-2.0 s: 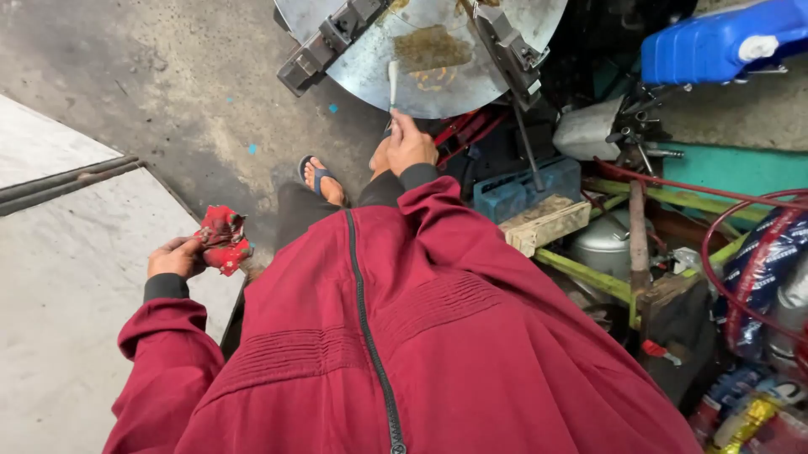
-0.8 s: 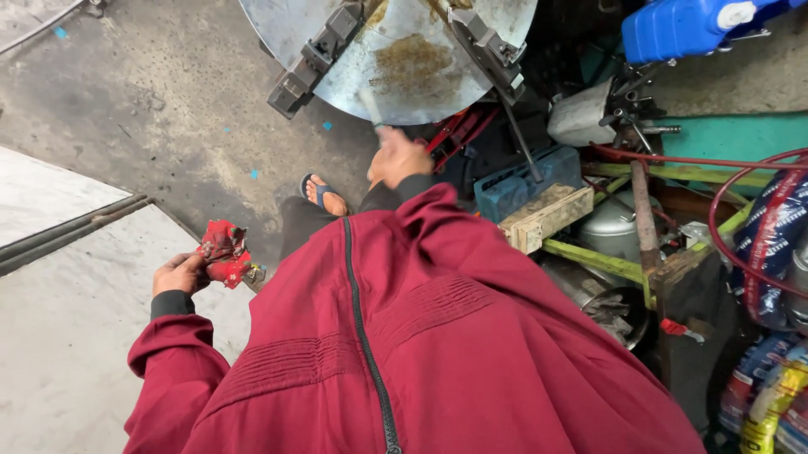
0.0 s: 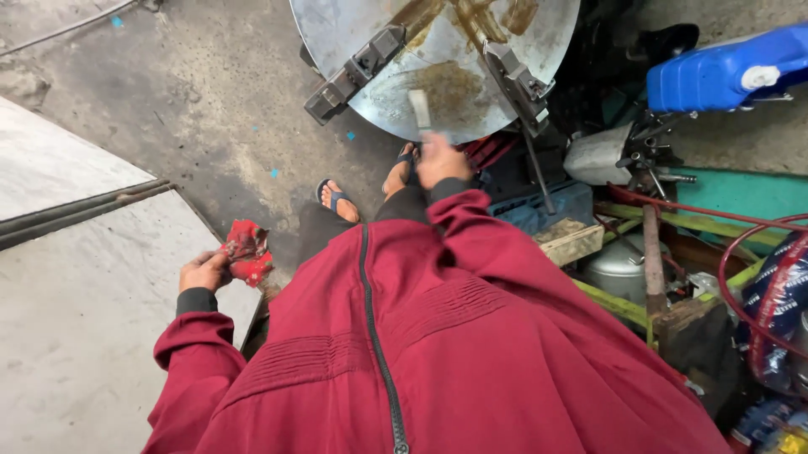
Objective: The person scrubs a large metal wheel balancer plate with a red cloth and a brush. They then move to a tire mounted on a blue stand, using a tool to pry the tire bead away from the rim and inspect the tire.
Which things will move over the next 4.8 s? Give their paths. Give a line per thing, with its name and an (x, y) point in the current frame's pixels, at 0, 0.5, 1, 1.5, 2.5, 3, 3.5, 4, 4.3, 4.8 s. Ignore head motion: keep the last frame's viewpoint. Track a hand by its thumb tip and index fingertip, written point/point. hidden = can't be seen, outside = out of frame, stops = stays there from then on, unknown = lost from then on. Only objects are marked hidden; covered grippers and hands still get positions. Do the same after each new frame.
red cloth: (247, 252) (254, 239) (276, 225) (331, 212) (449, 70) (473, 81) (458, 71) (436, 42) (424, 107) (422, 100)
small white brush: (422, 116) (499, 142) (630, 67) (570, 33) hidden hidden hidden hidden hidden hidden
left hand: (231, 258)/(229, 253) (237, 241)/(235, 235) (261, 243)/(266, 220) (312, 215)/(310, 221) (319, 224)/(309, 220) (253, 277)/(247, 277) (251, 291)/(243, 293) (246, 288)/(246, 290) (251, 285)/(251, 288) (239, 293)/(237, 296)
right hand: (429, 146)/(425, 137) (493, 166)/(493, 158) (613, 100)/(626, 98) (577, 43)/(582, 42) (406, 90)/(424, 53) (447, 72)/(458, 59) (433, 71)/(455, 54) (413, 60)/(422, 32) (404, 137)/(400, 115) (402, 131)/(400, 105)

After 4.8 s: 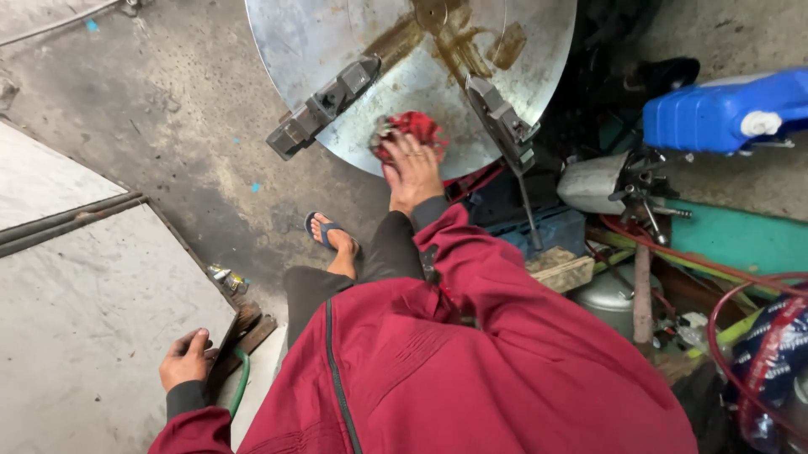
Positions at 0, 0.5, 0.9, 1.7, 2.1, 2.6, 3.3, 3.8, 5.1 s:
red cloth: (408, 136) outside (467, 46) outside (518, 41) (492, 49) (523, 94) (550, 23) outside
left hand: (204, 331)/(203, 332) (246, 307)/(245, 310) (322, 304)/(320, 307) (333, 289)/(331, 294) (321, 279)/(320, 285) (314, 265)/(313, 270) (314, 290)/(309, 295) (314, 280)/(311, 287) (310, 291)/(307, 297)
right hand: (386, 167)/(385, 141) outside (451, 54)/(452, 45) (490, 3)/outside (512, 53)/(509, 44) (475, 64)/(482, 58) (514, 98)/(523, 82) (556, 11)/outside outside

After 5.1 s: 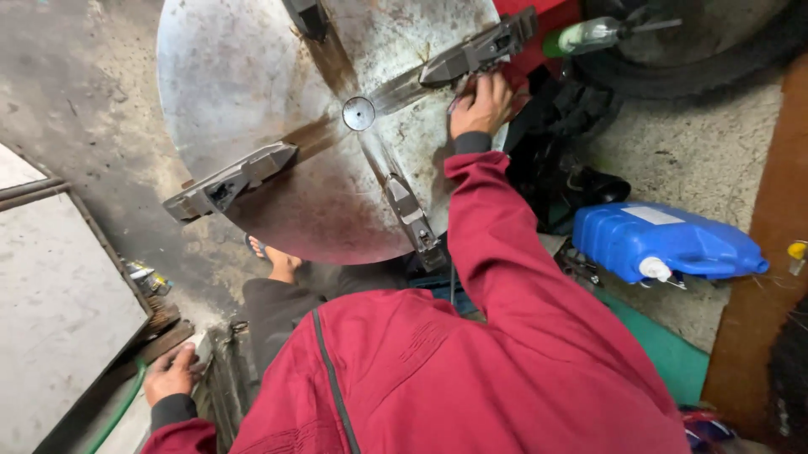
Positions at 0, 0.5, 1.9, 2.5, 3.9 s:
red cloth: (495, 88) (453, 103) (378, 172) (372, 108) (278, 198)
left hand: (192, 341)/(189, 345) (189, 312)/(185, 313) (209, 335)/(206, 337) (219, 368)/(217, 369) (117, 395)/(118, 394)
right hand: (467, 100)/(478, 82) (447, 101)/(469, 98) (383, 197)/(378, 188) (371, 112)/(373, 109) (277, 206)/(284, 193)

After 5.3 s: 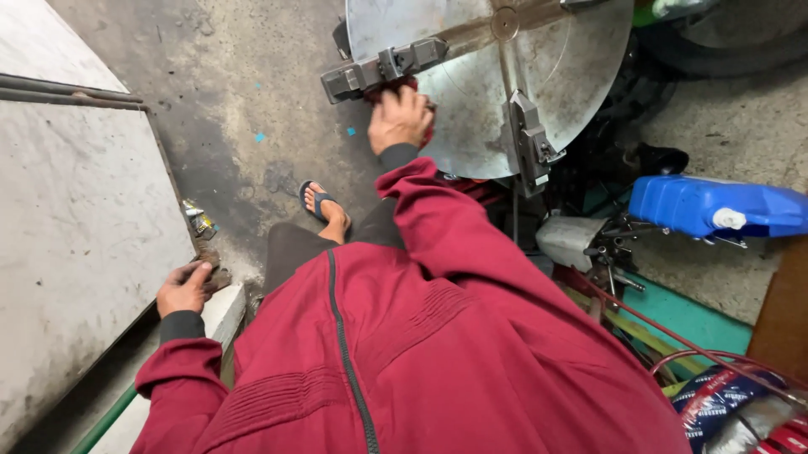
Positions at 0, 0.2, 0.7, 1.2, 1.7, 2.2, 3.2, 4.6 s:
red cloth: (398, 98) (377, 113) (442, 123) (496, 177) (488, 169) (529, 27) outside outside
left hand: (215, 263)/(204, 263) (212, 270)/(201, 271) (213, 293)/(202, 297) (205, 250)/(194, 250) (196, 232)/(186, 232) (207, 274)/(205, 279) (260, 247)/(256, 254) (276, 266)/(274, 272)
right hand: (378, 107)/(385, 96) (360, 129)/(357, 118) (419, 123)/(429, 128) (494, 172)/(507, 176) (491, 165)/(508, 170) (537, 16)/(559, 1) outside outside

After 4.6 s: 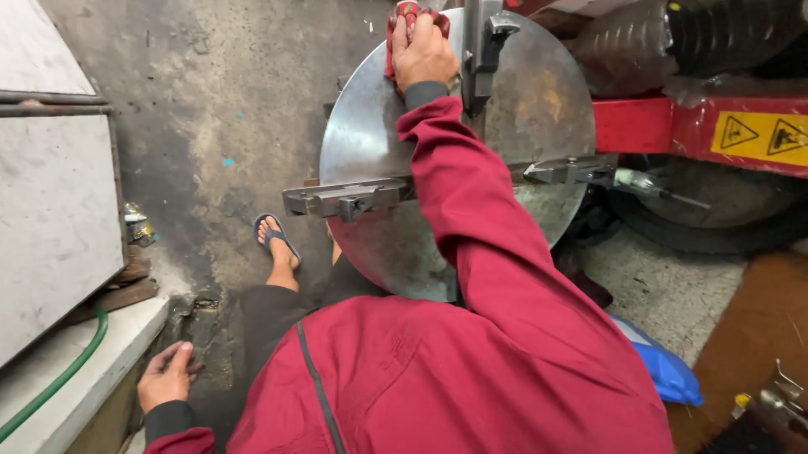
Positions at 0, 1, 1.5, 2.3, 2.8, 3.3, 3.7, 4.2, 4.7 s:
red cloth: (414, 30) (401, 149) (379, 163) (506, 108) (535, 100) (548, 98) (513, 107) (558, 135) hidden
left hand: (188, 343)/(185, 344) (199, 366)/(191, 366) (197, 365)/(189, 365) (176, 330)/(170, 331) (197, 295)/(187, 298) (201, 280)/(193, 282) (175, 276)/(163, 283) (142, 325)/(130, 334) (123, 290)/(113, 296)
right hand: (400, 19)/(418, 35) (419, 162)/(404, 162) (383, 166)/(382, 136) (512, 115)/(531, 88) (540, 97)/(540, 94) (541, 86)/(572, 88) (489, 111)/(501, 107) (527, 130)/(561, 137) (573, 104)/(595, 118)

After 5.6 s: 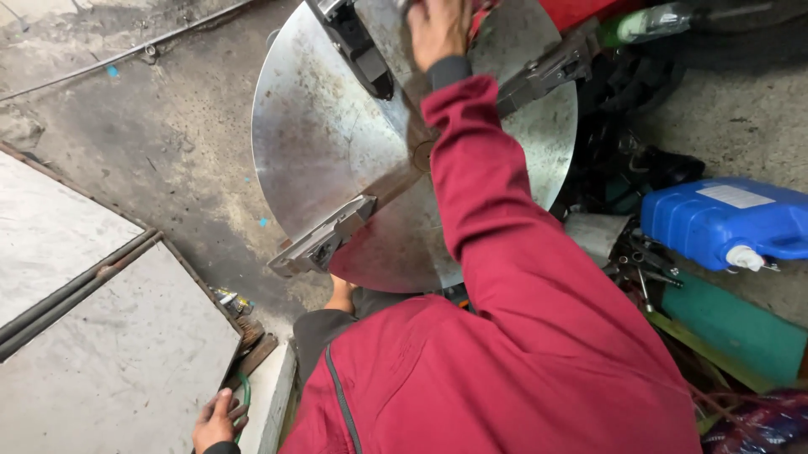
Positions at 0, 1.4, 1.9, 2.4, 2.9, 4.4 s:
red cloth: hidden outside outside (428, 17) (390, 175) (471, 93)
left hand: (226, 384)/(226, 393) (247, 377)/(245, 382) (245, 399)/(244, 403) (259, 377)/(257, 382) (239, 384)/(234, 381) (260, 340)/(256, 342)

